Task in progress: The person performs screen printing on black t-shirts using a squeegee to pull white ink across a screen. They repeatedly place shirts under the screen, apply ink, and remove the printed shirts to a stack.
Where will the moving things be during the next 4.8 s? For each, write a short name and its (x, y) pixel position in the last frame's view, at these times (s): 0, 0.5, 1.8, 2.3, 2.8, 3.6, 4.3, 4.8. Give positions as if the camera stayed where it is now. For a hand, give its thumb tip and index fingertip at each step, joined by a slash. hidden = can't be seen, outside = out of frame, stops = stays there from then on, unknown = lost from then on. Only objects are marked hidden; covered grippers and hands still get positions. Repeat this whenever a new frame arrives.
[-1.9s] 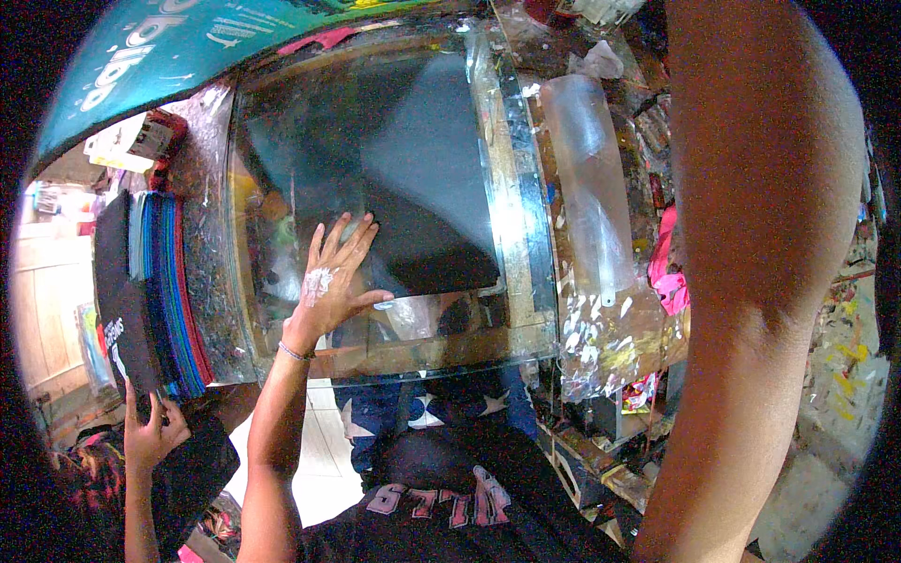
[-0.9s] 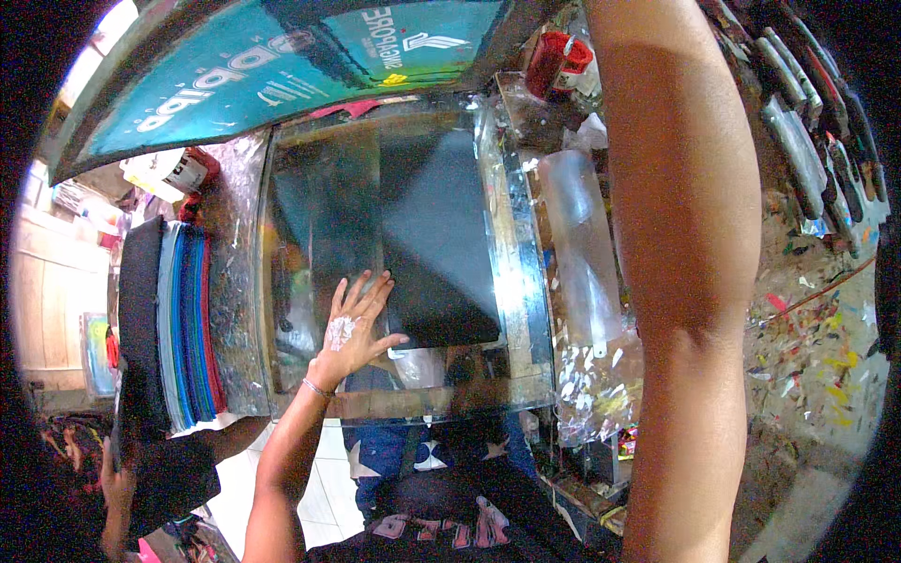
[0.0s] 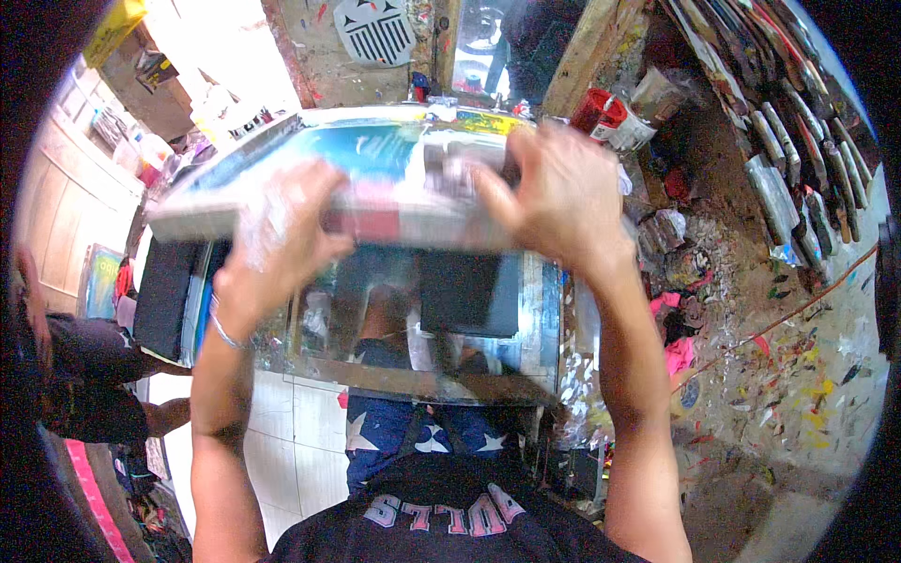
teal printing screen with wooden frame: (377, 166) (389, 234) stops
wooden-handled squeegee: (465, 169) (460, 270) (468, 155) (460, 297) (463, 306) (461, 307) (463, 160) (451, 302)
left hand: (337, 239)/(338, 183) (382, 347)/(378, 318) (381, 357)/(373, 332) (384, 353)/(374, 328) (383, 355)/(375, 329) (379, 361)/(372, 333) (381, 359)/(374, 332) (383, 354)/(374, 330)
right hand: (467, 175)/(523, 155) (475, 282)/(481, 263) (485, 163)/(482, 151) (486, 298)/(481, 285) (492, 312)/(482, 297) (489, 311)/(483, 299) (475, 170)/(481, 152) (468, 294)/(465, 286)

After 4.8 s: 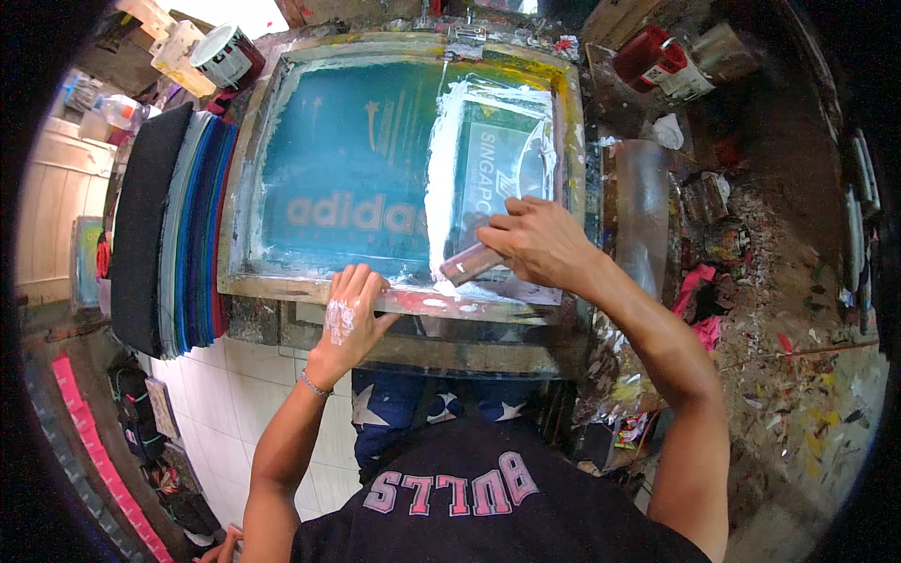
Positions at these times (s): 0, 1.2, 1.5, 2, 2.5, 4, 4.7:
teal printing screen with wooden frame: (403, 172) (407, 171) (405, 168) (401, 172) (403, 171) outside outside
wooden-handled squeegee: (476, 260) (489, 261) (489, 259) (499, 94) (485, 261) hidden hidden
black fabric piece: hidden hidden hidden hidden hidden (505, 170) (335, 262)
left hand: (392, 316)/(381, 292) (392, 307)/(381, 283) (394, 305)/(382, 282) (393, 315)/(381, 291) (395, 303)/(382, 281) (473, 260)/(476, 242) (243, 306)/(242, 297)
right hand: (496, 251)/(493, 242) (513, 271)/(517, 260) (510, 269)/(518, 258) (512, 107)/(519, 91) (503, 267)/(513, 256) unknown

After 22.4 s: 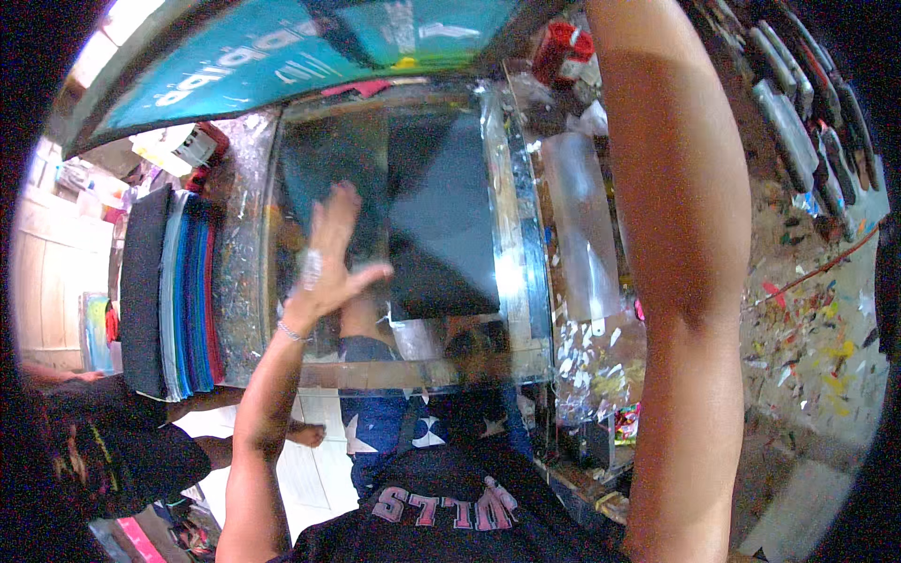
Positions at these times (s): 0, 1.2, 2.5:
teal printing screen with wooden frame: (296, 53) (349, 221) (348, 216)
wooden-handled squeegee: hidden (425, 244) (431, 214)
left hand: (400, 268)/(360, 180) (361, 341)/(346, 318) (361, 347)/(347, 322)
right hand: outside (452, 250)/(448, 232) (464, 215)/(452, 200)

